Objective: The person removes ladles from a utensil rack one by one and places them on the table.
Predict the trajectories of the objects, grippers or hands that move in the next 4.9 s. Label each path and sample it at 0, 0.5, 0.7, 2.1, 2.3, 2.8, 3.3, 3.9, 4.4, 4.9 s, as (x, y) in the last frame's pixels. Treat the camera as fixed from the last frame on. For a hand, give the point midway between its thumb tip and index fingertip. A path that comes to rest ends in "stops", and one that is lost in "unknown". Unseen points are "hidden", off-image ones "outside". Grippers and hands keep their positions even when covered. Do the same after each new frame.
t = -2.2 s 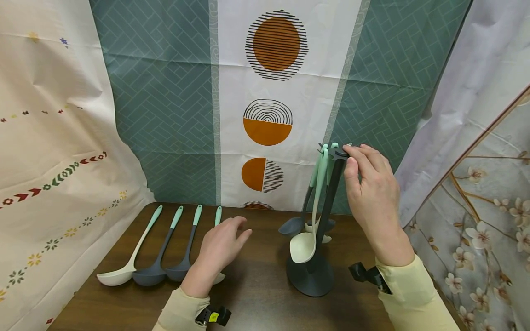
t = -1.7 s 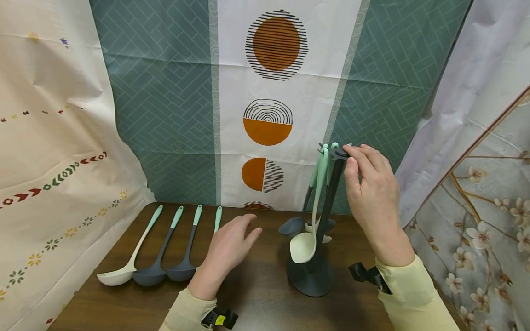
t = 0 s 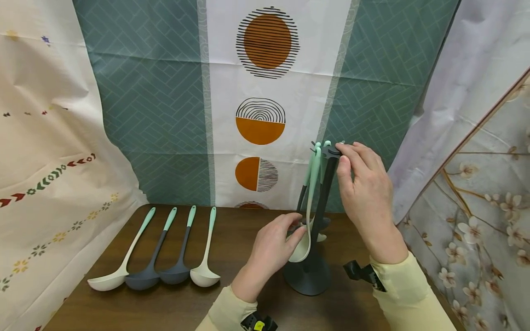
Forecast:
cream ladle with mint handle: (308, 210) (309, 210) (309, 211) (307, 213) (307, 213) (304, 211) (301, 210) (287, 211) (277, 212) (266, 213)
left hand: (302, 224) (311, 225) (311, 226) (310, 228) (310, 227) (307, 226) (304, 225) (290, 225) (279, 225) (269, 225)

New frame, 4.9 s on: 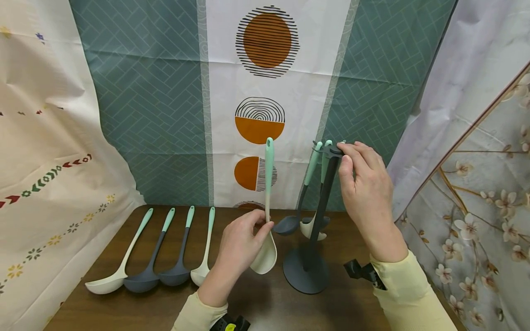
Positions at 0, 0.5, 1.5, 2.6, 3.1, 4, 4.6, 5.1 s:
cream ladle with mint handle: (267, 212) (260, 213) (257, 220) (249, 225) (246, 229) (241, 233) (238, 235) (236, 238)
left hand: (270, 224) (261, 225) (257, 230) (248, 235) (244, 237) (238, 242) (235, 243) (232, 246)

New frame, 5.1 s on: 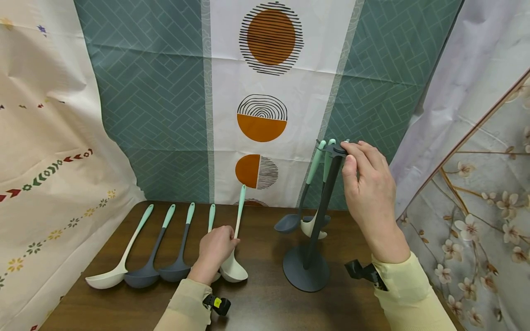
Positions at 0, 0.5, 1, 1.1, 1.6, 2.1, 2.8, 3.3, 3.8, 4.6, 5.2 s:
cream ladle with mint handle: (236, 235) (233, 239) (232, 241) (232, 241) (230, 242) stops
left hand: (233, 243) (231, 246) (229, 249) (229, 250) (227, 251) (227, 251) (228, 241) (234, 234) (247, 228) (283, 213) (287, 210)

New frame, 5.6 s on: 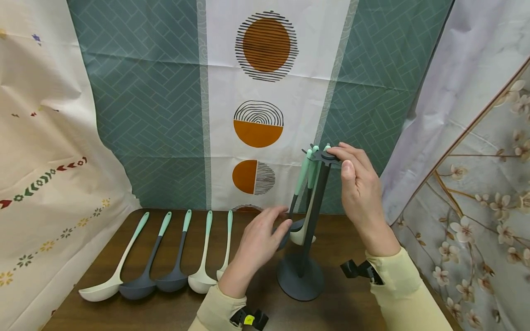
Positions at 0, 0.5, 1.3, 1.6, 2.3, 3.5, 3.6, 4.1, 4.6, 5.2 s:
dark gray ladle with mint handle: (293, 202) (293, 202) (293, 202) (297, 211) (299, 214) (304, 223) (304, 223) (306, 223) (309, 222) (311, 221)
dark gray utensil rack: (312, 224) (310, 224) (311, 222) (312, 221) (311, 222) (320, 218) stops
left hand: (287, 217) (287, 216) (290, 220) (295, 226) (296, 227) (303, 236) stops
right hand: (334, 154) (334, 153) (336, 150) (337, 151) (328, 153) (341, 149) (342, 148) (349, 149) (342, 153) (342, 152)

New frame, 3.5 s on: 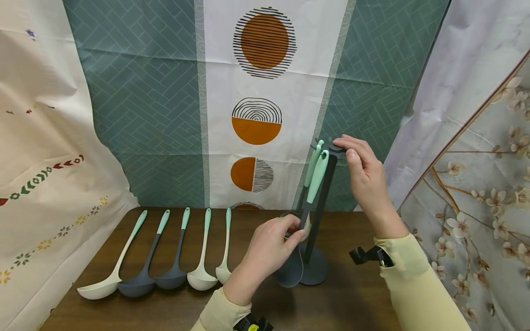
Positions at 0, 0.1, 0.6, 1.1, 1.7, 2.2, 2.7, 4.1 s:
dark gray ladle with mint handle: (304, 218) (304, 218) (305, 219) (306, 219) (306, 218) (304, 218) (303, 217) (259, 215)
left hand: (301, 233) (301, 233) (302, 233) (302, 233) (301, 233) (300, 232) (300, 231) (257, 220)

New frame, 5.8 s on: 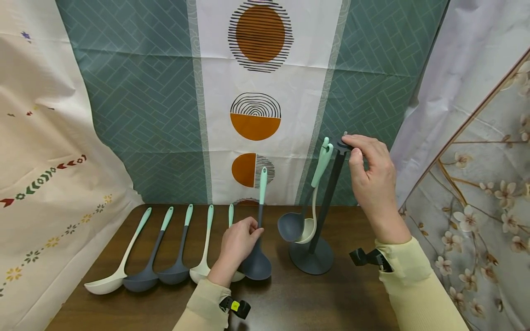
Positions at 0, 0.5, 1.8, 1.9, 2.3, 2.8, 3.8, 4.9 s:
dark gray ladle with mint handle: (259, 225) (255, 227) (250, 235) (249, 236) (248, 239) (249, 243) stops
left hand: (258, 231) (254, 232) (247, 244) (248, 244) (247, 246) (247, 249) (252, 238) (288, 213)

